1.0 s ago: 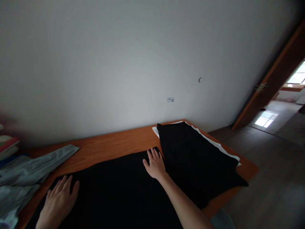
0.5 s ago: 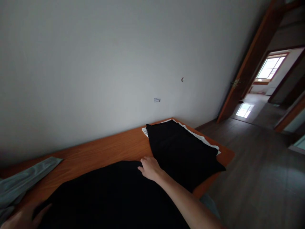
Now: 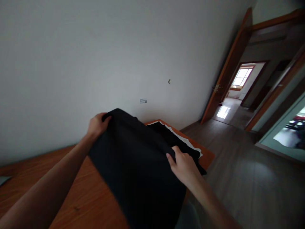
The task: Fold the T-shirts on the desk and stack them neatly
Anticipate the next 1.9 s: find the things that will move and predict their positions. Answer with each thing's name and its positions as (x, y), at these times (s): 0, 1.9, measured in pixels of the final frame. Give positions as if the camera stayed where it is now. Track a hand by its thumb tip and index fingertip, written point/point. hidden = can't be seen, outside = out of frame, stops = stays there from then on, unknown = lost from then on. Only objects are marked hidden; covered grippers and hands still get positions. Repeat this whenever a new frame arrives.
folded black T-shirt: (141, 169) (160, 160)
right hand: (168, 155)/(170, 153) (145, 135)/(145, 130)

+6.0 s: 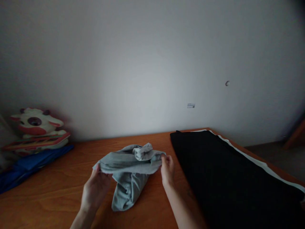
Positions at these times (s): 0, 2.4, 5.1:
grey T-shirt: (131, 170) (132, 174) (128, 188)
left hand: (100, 165)/(102, 161) (96, 166)/(94, 166) (99, 167)/(98, 170)
right hand: (163, 154)/(162, 159) (163, 154)/(165, 147) unknown

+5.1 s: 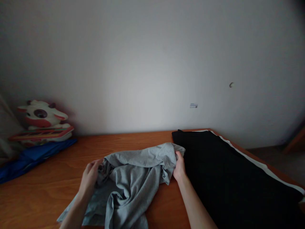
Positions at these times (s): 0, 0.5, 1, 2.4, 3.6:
grey T-shirt: (131, 181) (131, 182) (126, 186) (125, 185) (124, 188)
left hand: (103, 160)/(102, 163) (107, 164)/(108, 163) (90, 163)/(90, 162) (95, 163)/(99, 156) (109, 168)/(112, 163)

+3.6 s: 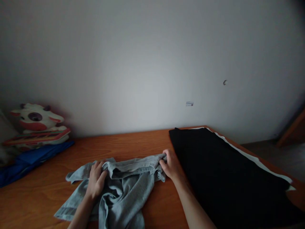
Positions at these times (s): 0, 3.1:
grey T-shirt: (122, 188) (133, 184)
left hand: (106, 169)/(109, 164) (93, 206)/(100, 199)
right hand: (162, 160)/(162, 156) (186, 203)/(195, 202)

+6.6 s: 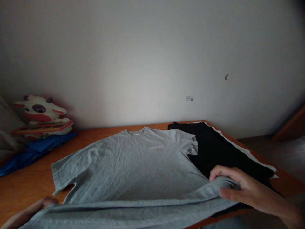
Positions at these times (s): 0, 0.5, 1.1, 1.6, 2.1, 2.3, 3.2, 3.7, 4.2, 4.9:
right hand: (218, 192)/(210, 182) (193, 177)/(188, 161) (206, 200)/(204, 202) (177, 187)/(173, 180) (160, 174)/(159, 161) (159, 175)/(158, 163) (129, 156)/(128, 154) stops

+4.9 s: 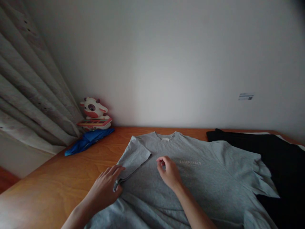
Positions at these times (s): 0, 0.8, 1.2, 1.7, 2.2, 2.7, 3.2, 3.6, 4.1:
grey T-shirt: (169, 188) (170, 190) (170, 190) (170, 190) (169, 191) (167, 189) (170, 186) (173, 182) (173, 182)
left hand: (117, 186)/(126, 169) (113, 193)/(117, 179) (110, 194)/(103, 200) (119, 181)/(123, 178) (121, 181)/(124, 176) (119, 181)/(124, 179) (128, 165)/(131, 162) (144, 146)/(140, 140) (143, 145)/(138, 139)
right hand: (159, 163)/(157, 162) (159, 163)/(157, 162) (159, 164)/(157, 162) (159, 163)/(157, 161) (157, 167)/(153, 162) (153, 159)/(149, 151) (155, 157)/(152, 153) (154, 156)/(152, 156) (154, 157)/(155, 155)

